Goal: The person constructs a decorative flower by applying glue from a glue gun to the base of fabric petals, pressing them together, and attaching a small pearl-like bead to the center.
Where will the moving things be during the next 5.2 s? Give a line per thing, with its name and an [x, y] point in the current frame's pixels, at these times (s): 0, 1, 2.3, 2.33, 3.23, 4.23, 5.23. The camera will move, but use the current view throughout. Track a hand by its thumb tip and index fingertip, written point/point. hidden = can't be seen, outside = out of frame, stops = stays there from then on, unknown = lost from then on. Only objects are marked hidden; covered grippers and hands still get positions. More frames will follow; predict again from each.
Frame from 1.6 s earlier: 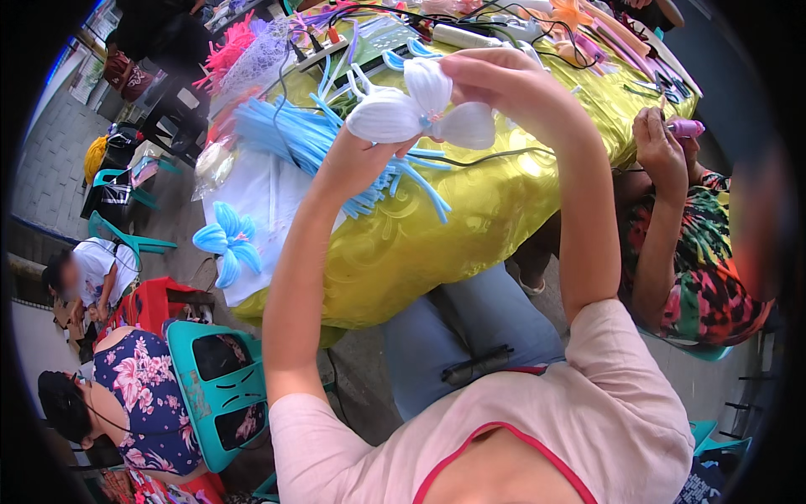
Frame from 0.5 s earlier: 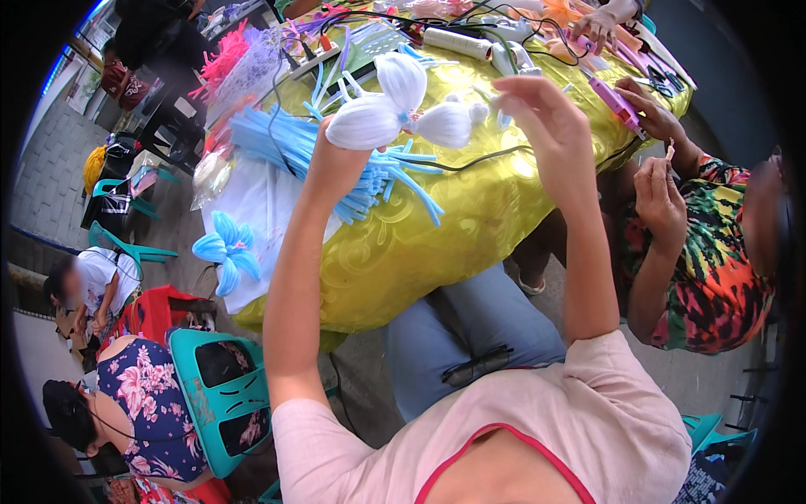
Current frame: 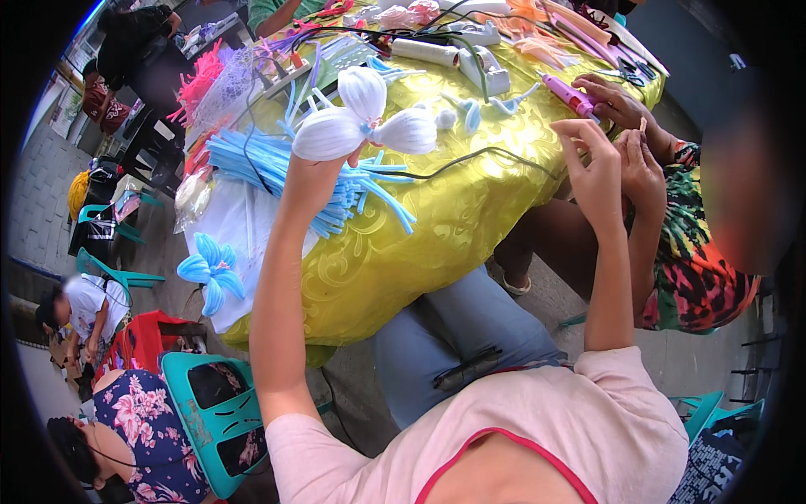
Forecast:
pink glue gun: [569, 96] [571, 98] [491, 111] [489, 111] [473, 106] [483, 116] [494, 92]
right hand: [567, 137]/[559, 127] [588, 110]/[583, 90] [542, 137]/[494, 129] [539, 135]/[494, 129] [490, 129]/[489, 114] [502, 135]/[491, 117] [501, 112]/[496, 100]

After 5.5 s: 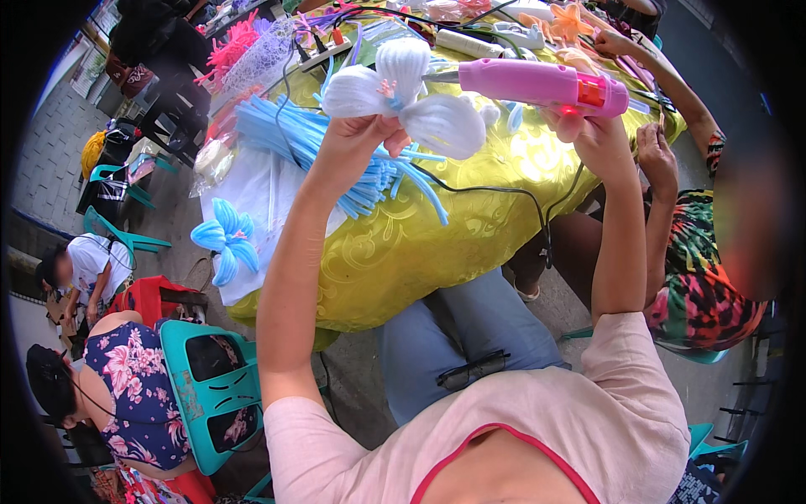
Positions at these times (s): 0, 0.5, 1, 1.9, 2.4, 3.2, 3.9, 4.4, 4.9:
white pipe-cleaner flower: [398, 96] [398, 97] [391, 95] [388, 108] [402, 109] [409, 113] [418, 130] [405, 110] [417, 121]
pink glue gun: [542, 86] [569, 94] [578, 108] [577, 151] stops
left hand: [390, 110]/[404, 123] [391, 112]/[404, 121] [387, 111]/[398, 123] [388, 125]/[394, 130] [405, 125]/[411, 119] [405, 133]/[412, 120] [416, 146]/[422, 141] [403, 128]/[413, 124] [397, 131]/[414, 129]
right hand: [544, 108]/[537, 102] [557, 127]/[572, 92] [577, 132]/[595, 115] [486, 156]/[491, 116] [462, 98]/[458, 96] [486, 69]/[465, 84] [465, 99]/[456, 123] [506, 92]/[469, 100] [477, 66]/[460, 51]

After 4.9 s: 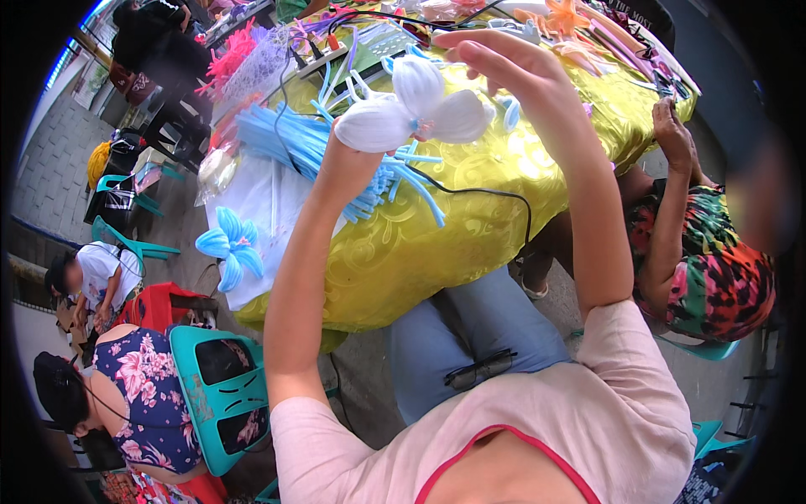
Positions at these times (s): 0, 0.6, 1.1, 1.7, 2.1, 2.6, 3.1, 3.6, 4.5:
white pipe-cleaner flower: [414, 116] [372, 75] [373, 72] [394, 86] [340, 56] [344, 58] [374, 78] [376, 77] [370, 80]
left hand: [395, 127]/[412, 124] [375, 96]/[393, 111] [375, 98]/[389, 116] [379, 106]/[397, 125] [324, 83]/[345, 103] [330, 83]/[354, 103] [381, 99]/[391, 112] [375, 99]/[368, 88] [374, 101]/[365, 86]
right hand: [469, 54]/[451, 42] [398, 106]/[404, 95] [396, 105]/[400, 97] [412, 123]/[401, 104] [395, 99]/[410, 70] [370, 80]/[366, 67] [429, 77]/[413, 83] [432, 78]/[418, 87] [427, 71]/[414, 75]

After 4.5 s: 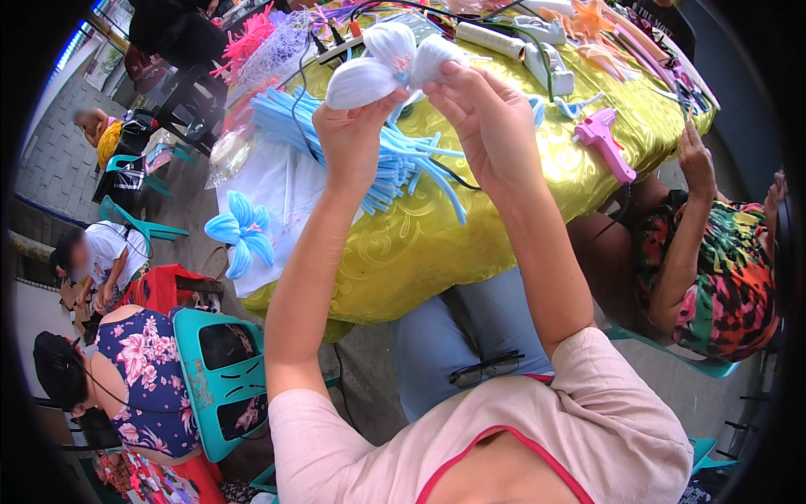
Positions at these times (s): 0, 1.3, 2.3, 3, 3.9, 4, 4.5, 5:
white pipe-cleaner flower: [397, 69] [397, 79] [381, 71] [375, 66] [361, 62] [363, 62] [385, 59] [393, 78]
left hand: [399, 91]/[391, 75] [405, 102]/[392, 87] [384, 90]/[378, 66] [376, 88]/[369, 67] [353, 85]/[365, 65] [355, 84]/[367, 71] [382, 85]/[405, 72] [412, 99]/[419, 94]
right hand: [457, 65]/[442, 67] [447, 71]/[433, 76] [416, 99]/[416, 71] [406, 95]/[407, 66] [384, 99]/[398, 79] [378, 103]/[387, 88] [403, 93]/[397, 88] [418, 103]/[410, 115]

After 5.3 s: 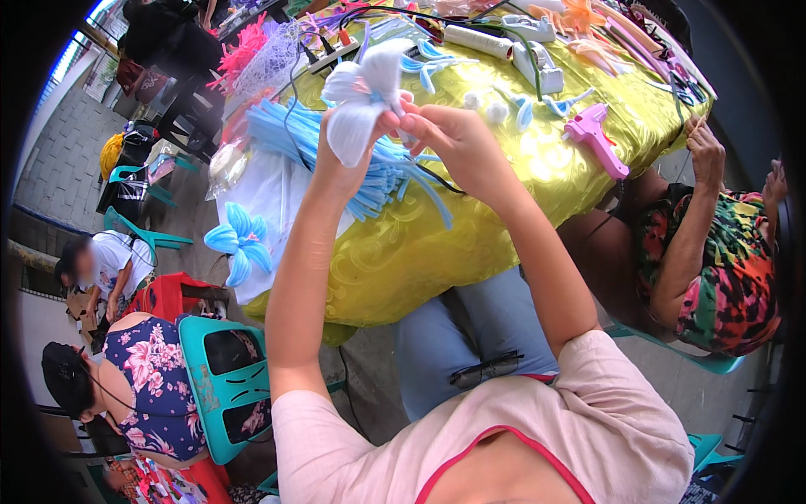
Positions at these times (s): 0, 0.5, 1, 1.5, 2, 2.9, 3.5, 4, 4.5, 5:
white pipe-cleaner flower: [368, 96] [381, 85] [391, 96] [304, 73] [312, 71] [321, 76] [347, 76] [360, 80] [372, 84] [379, 87]
single white petal: hidden hidden hidden [387, 94] [384, 88] [423, 49] [422, 76] [434, 59] [415, 94] [415, 94]
left hand: [391, 110]/[398, 106] [398, 101]/[398, 93] [390, 118]/[395, 105] [330, 79]/[340, 76] [333, 81]/[339, 75] [346, 82]/[354, 74] [374, 90]/[368, 86] [376, 92]/[375, 84] [385, 100]/[390, 92] [396, 103]/[394, 90]
right hand: [403, 122]/[401, 131] [435, 107]/[432, 98] [420, 96]/[426, 108] [449, 77]/[450, 83] [379, 103]/[382, 87] [430, 90]/[435, 87] [383, 96]/[390, 85] [410, 99]/[416, 96] [436, 77]/[410, 22] [439, 81]/[422, 60]

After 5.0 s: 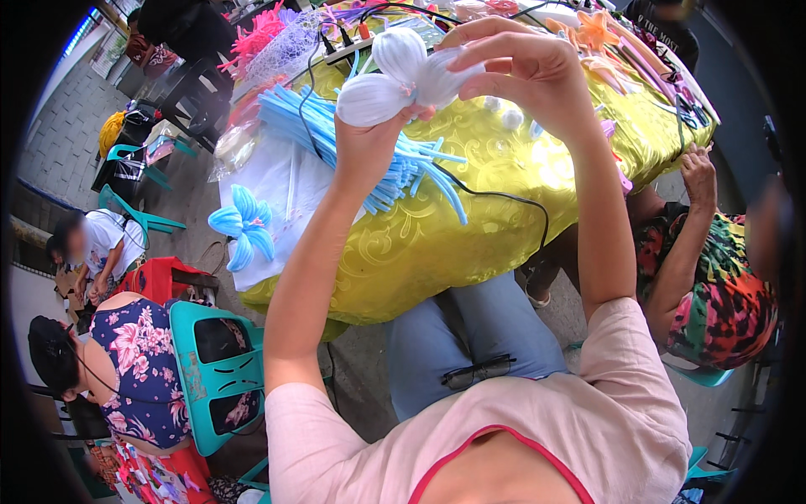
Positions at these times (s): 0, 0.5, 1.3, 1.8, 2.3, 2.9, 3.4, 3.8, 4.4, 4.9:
white pipe-cleaner flower: [407, 83] [409, 84] [410, 87] [410, 89] [403, 85] [367, 68] [400, 73] [406, 68] [401, 70] [408, 77]
left hand: [419, 101]/[417, 89] [420, 100]/[417, 90] [421, 103]/[417, 94] [420, 104]/[416, 95] [415, 100]/[414, 93] [383, 79]/[384, 73] [413, 90]/[414, 79] [414, 90]/[422, 97] [412, 91]/[420, 97] [404, 97]/[412, 97]
right hand: [468, 84]/[455, 62] [463, 78]/[444, 55] [479, 85]/[459, 49] [481, 78]/[468, 58] [481, 71]/[464, 46] [462, 151]/[460, 109] [488, 93]/[469, 92] [465, 44]/[442, 63] [432, 26]/[429, 63] [442, 19]/[440, 62]

